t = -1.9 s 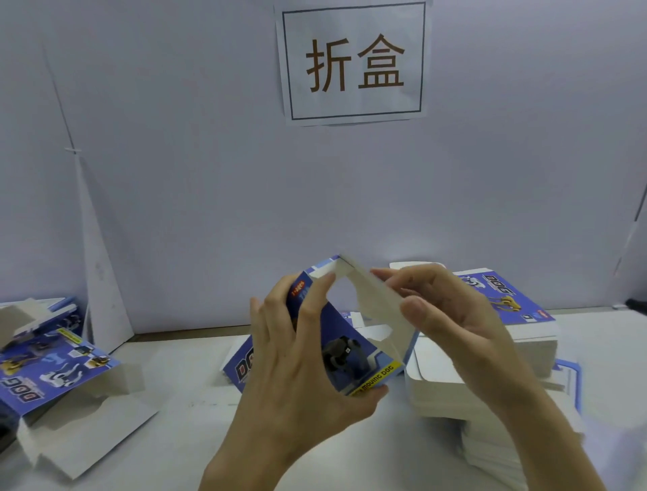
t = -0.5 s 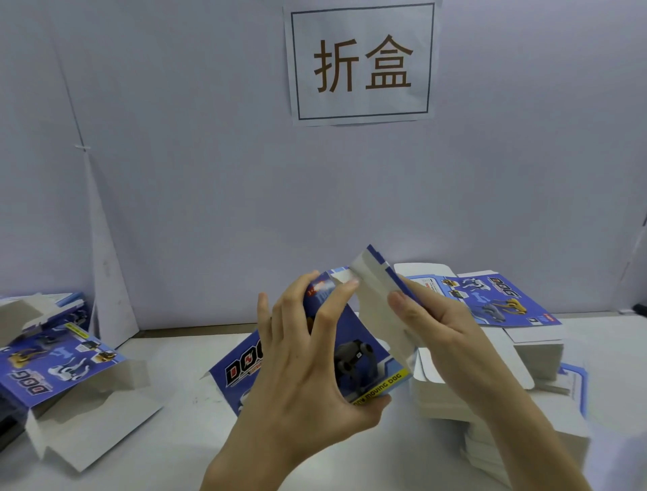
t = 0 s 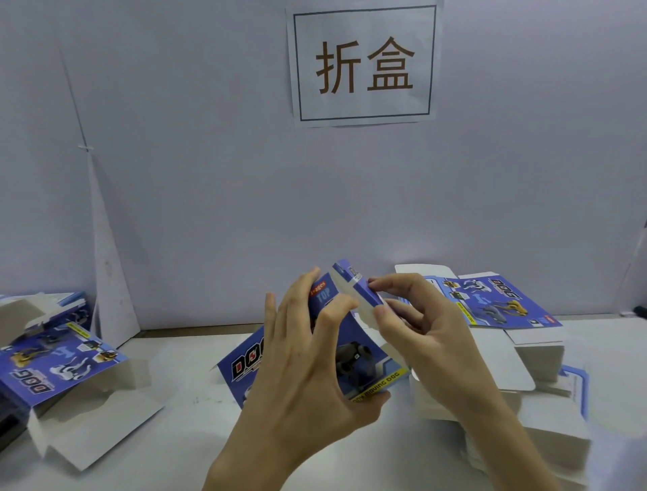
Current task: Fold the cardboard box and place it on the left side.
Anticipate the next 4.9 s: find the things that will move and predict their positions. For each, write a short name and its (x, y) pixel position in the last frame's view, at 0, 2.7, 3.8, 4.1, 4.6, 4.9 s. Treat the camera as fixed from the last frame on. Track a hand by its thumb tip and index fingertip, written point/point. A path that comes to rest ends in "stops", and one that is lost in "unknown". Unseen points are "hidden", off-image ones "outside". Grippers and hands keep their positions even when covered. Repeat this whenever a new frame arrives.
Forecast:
blue toy dog cardboard box: (315, 339) (341, 385) (360, 310) (357, 325) (286, 284) (274, 275)
left hand: (391, 394)/(355, 297) (263, 292)/(251, 314) (291, 299)/(301, 288) (260, 290)/(304, 297) (263, 294)/(280, 278) (226, 284)/(248, 265)
right hand: (375, 310)/(369, 291) (377, 322)/(370, 263) (426, 278)/(414, 292) (435, 269)/(419, 290) (466, 275)/(412, 279) (406, 301)/(407, 277)

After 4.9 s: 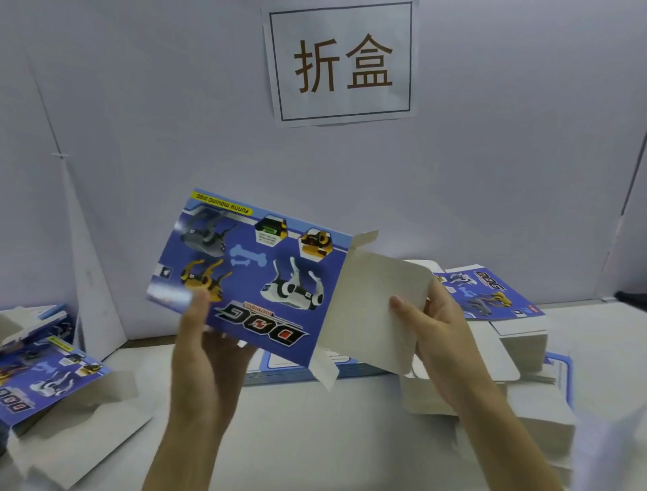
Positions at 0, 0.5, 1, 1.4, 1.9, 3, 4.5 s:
blue toy dog cardboard box: (258, 278) (289, 306) (281, 299) (282, 299) (295, 318) outside outside
blue toy dog cardboard box: (288, 364) (288, 364) (288, 364) (288, 364) (288, 364) (288, 364) (299, 290)
left hand: (206, 290)/(228, 270) (210, 314)/(241, 305) (199, 309)/(229, 294) (198, 312)/(228, 293) (213, 343)/(236, 334) (172, 335)/(177, 321) (239, 305)/(221, 270)
right hand: (391, 298)/(391, 274) (424, 278)/(418, 258) (448, 264)/(430, 262) (428, 275)/(408, 266) (433, 273)/(419, 271) (299, 369)/(304, 341) (349, 298)/(355, 278)

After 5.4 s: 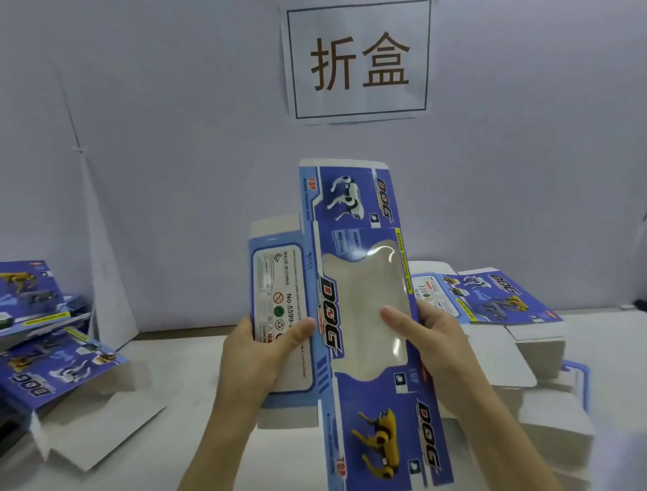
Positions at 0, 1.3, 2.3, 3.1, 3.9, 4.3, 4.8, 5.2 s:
blue toy dog cardboard box: (349, 319) (302, 300) (342, 337) (344, 335) (322, 313) (305, 317) (301, 322) (303, 332)
left hand: (311, 326)/(286, 309) (353, 329)/(306, 271) (275, 288)/(324, 286) (313, 348)/(317, 310) (409, 389)/(329, 259) (362, 377)/(281, 247) (368, 378)/(307, 254) (369, 391)/(325, 261)
right hand: (381, 311)/(373, 304) (344, 327)/(323, 294) (416, 269)/(356, 270) (387, 349)/(354, 307) (376, 307)/(373, 306) (399, 290)/(395, 275) (425, 280)/(396, 278) (421, 305)/(375, 281)

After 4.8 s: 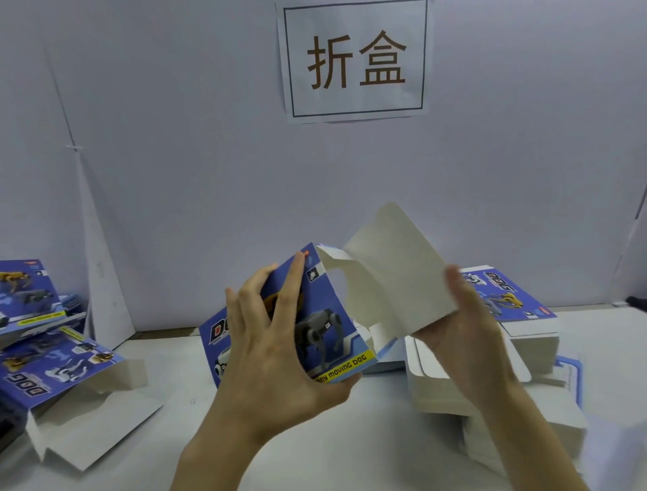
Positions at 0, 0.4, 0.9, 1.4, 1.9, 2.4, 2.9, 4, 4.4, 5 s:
blue toy dog cardboard box: (298, 319) (301, 329) (299, 326) (298, 328) (293, 329) (300, 334) (337, 386) (300, 354) (348, 306) (351, 287)
left hand: (366, 374)/(304, 251) (366, 387)/(322, 259) (362, 389)/(320, 256) (361, 382)/(319, 257) (367, 376)/(316, 258) (374, 371)/(314, 264) (311, 314)/(304, 271) (219, 281)/(217, 279) (335, 333)/(311, 268) (306, 319)/(295, 277)
right hand: (421, 276)/(393, 275) (418, 302)/(372, 278) (414, 277)/(406, 272) (415, 266)/(397, 276) (360, 287)/(355, 248) (351, 299)/(352, 254) (388, 299)/(362, 292) (362, 371)/(338, 295) (399, 283)/(362, 288) (417, 292)/(402, 270)

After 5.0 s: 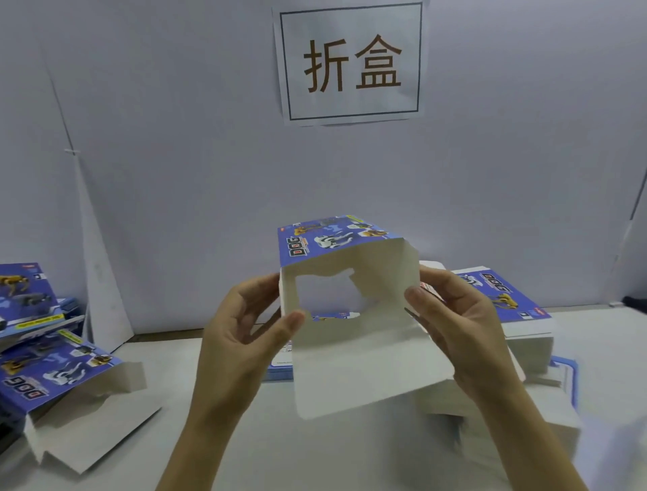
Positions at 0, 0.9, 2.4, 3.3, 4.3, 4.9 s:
blue toy dog cardboard box: (346, 289) (346, 303) (304, 265) (275, 314) outside outside
left hand: (301, 320)/(290, 279) (271, 311)/(289, 295) (248, 306)/(257, 299) (195, 379)/(222, 332) (232, 343)/(241, 338) (301, 387)/(303, 354)
right hand: (411, 294)/(397, 271) (416, 286)/(392, 280) (451, 274)/(430, 283) (407, 287)/(394, 282) (312, 373)/(307, 344) (321, 394)/(318, 365)

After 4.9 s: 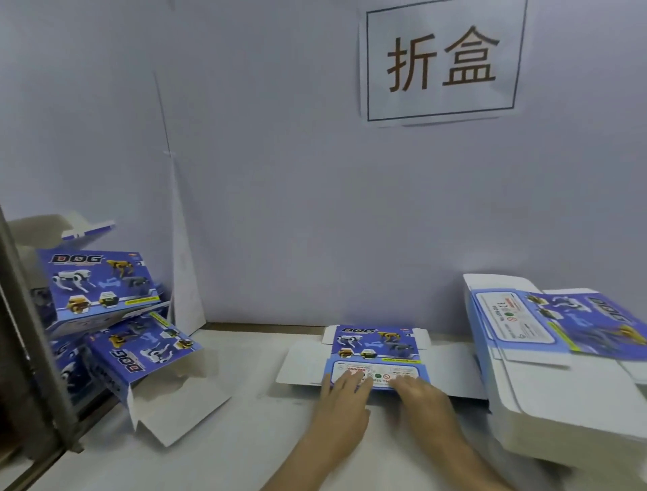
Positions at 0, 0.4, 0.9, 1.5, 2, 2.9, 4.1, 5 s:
blue toy dog cardboard box: (376, 361) (364, 365) (374, 274) (424, 312) (420, 339) (407, 307) (467, 343) (440, 335)
left hand: (367, 398)/(369, 363) (347, 419)/(356, 399) (298, 283)/(291, 251) (374, 315)/(363, 276) (377, 338)/(352, 310) (433, 361)/(393, 274) (423, 311)/(423, 284) (404, 348)/(408, 307)
right hand: (388, 408)/(385, 377) (391, 409)/(381, 387) (431, 303)/(441, 269) (455, 333)/(440, 292) (466, 328)/(448, 328) (465, 311)/(431, 278) (544, 286)/(484, 271) (460, 345)/(453, 308)

